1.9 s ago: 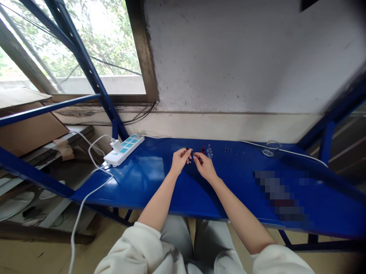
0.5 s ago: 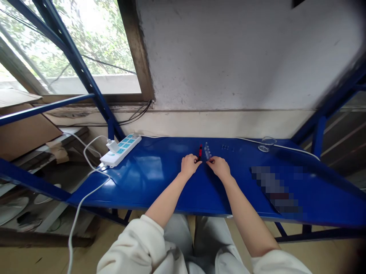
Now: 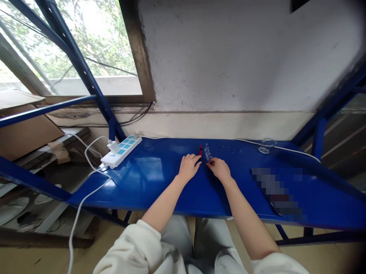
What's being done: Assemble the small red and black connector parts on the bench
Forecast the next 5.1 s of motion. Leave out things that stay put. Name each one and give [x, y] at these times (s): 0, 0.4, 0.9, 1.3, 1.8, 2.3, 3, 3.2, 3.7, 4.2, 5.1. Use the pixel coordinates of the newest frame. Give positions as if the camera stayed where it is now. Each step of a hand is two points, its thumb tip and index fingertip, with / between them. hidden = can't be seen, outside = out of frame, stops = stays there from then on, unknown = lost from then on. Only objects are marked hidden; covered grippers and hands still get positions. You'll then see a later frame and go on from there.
black connector part: [198, 161] [195, 157] [182, 147] [181, 149] [188, 149] [183, 151] [174, 150] stops
clear plastic sleeve: [209, 161] [208, 159] [190, 151] [190, 152] [190, 152] [189, 153] [176, 146] hidden hidden hidden [176, 149]
left hand: [201, 162]/[202, 157] [196, 157]/[197, 157] [181, 148]/[180, 147] [181, 149]/[181, 148] [189, 151]/[192, 147] [189, 150]/[188, 148] [180, 148]/[179, 150] [176, 152]/[175, 153] [176, 156]/[174, 156] [184, 151]/[179, 143] [196, 160]/[199, 158]
right hand: [208, 163]/[209, 164] [207, 160]/[208, 161] [190, 154]/[192, 155] [190, 157]/[192, 158] [190, 156]/[192, 157] [191, 156]/[192, 157] [192, 154]/[190, 151] [192, 154]/[190, 152] [210, 148]/[209, 145] [217, 160]/[216, 157] [207, 161]/[209, 160]

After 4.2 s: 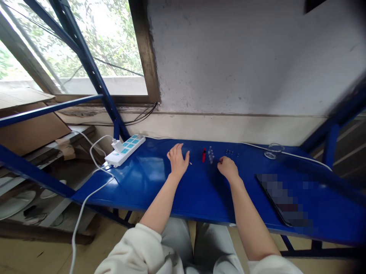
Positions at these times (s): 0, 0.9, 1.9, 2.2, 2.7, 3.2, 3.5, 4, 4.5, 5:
red connector part: [204, 159] [202, 160] [201, 156] [201, 157] [202, 157] [205, 160] [202, 161] [184, 153] stops
clear plastic sleeve: [211, 159] [211, 160] [208, 160] [207, 160] hidden hidden hidden [184, 149] hidden hidden
left hand: [188, 153]/[183, 144] [199, 162]/[202, 161] [197, 157]/[198, 157] [197, 157]/[198, 157] [198, 158]/[201, 154] [202, 160]/[204, 159] [200, 158]/[200, 158] [184, 149]/[184, 150] stops
right hand: [221, 163]/[220, 161] [211, 164]/[213, 163] [205, 164]/[206, 164] [206, 165]/[207, 165] [205, 165]/[206, 166] [205, 164]/[205, 164] [202, 163]/[201, 163] stops

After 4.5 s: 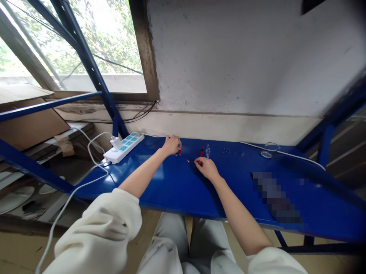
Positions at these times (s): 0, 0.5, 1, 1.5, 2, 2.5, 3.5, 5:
red connector part: [201, 155] [201, 155] [201, 155] [201, 155] [199, 156] [196, 159] [196, 154] [184, 150]
left hand: [180, 147]/[180, 149] [179, 148]/[179, 149] [179, 148]/[180, 149] [192, 149]/[194, 145] [201, 157]/[204, 153] [196, 158]/[197, 156] [194, 156]/[194, 154] [182, 148]/[185, 150]
right hand: [197, 162]/[194, 163] [198, 161]/[196, 161] [205, 159]/[205, 163] [206, 161]/[208, 160] [208, 159]/[211, 159] [208, 158]/[210, 159] [210, 149]/[209, 151] [202, 154]/[201, 156]

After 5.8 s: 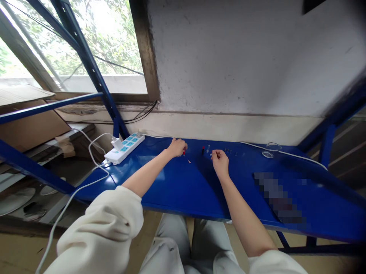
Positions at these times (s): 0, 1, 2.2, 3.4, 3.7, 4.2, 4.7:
black connector part: [203, 152] hidden [193, 155] [194, 156] [194, 151] [190, 149] [188, 151]
left hand: [183, 150]/[186, 150] [200, 156]/[205, 149] [194, 155]/[192, 155] [197, 155]/[196, 158] [199, 150]/[198, 152] [188, 149]/[190, 149] [186, 150]/[189, 149]
right hand: [214, 151]/[212, 153] [212, 158]/[211, 152] [207, 155]/[207, 154] [204, 153]/[205, 157] [207, 151]/[207, 160] [204, 153]/[204, 158] [204, 153]/[204, 159]

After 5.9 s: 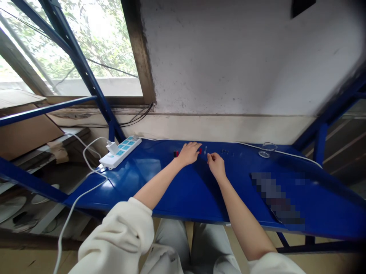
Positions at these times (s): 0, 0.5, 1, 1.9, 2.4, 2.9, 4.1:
red connector part: [200, 151] [199, 153] [199, 154] [194, 156] [193, 155] [194, 158] [191, 154]
left hand: [198, 152]/[202, 144] [199, 156]/[201, 146] [199, 154]/[200, 154] [192, 157]/[191, 156] [191, 155]/[190, 155] [192, 156]/[192, 153] [193, 162]/[193, 165]
right hand: [208, 153]/[208, 159] [208, 155]/[208, 159] [207, 159]/[206, 155] [209, 152]/[208, 152] [207, 152]/[206, 154] [196, 160]/[195, 159] [197, 160]/[198, 160]

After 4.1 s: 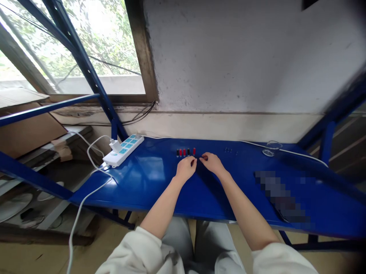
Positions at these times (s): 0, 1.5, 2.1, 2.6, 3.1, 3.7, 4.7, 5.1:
red connector part: [194, 151] [194, 151] [194, 151] [196, 152] [198, 152] [200, 156] [197, 155] [200, 159]
clear plastic sleeve: hidden hidden hidden hidden hidden hidden [204, 151] [197, 155]
left hand: [196, 160]/[197, 163] [199, 163]/[201, 166] [198, 162]/[199, 162] [198, 159]/[193, 144] [196, 152]/[199, 150] [197, 156]/[197, 154] [195, 154]/[195, 157] [199, 157]/[199, 157]
right hand: [201, 158]/[201, 158] [205, 158]/[204, 162] [206, 158]/[204, 161] [205, 158]/[204, 161] [206, 156]/[204, 158] [206, 154]/[205, 161] [209, 153]/[208, 154] [202, 157]/[201, 159]

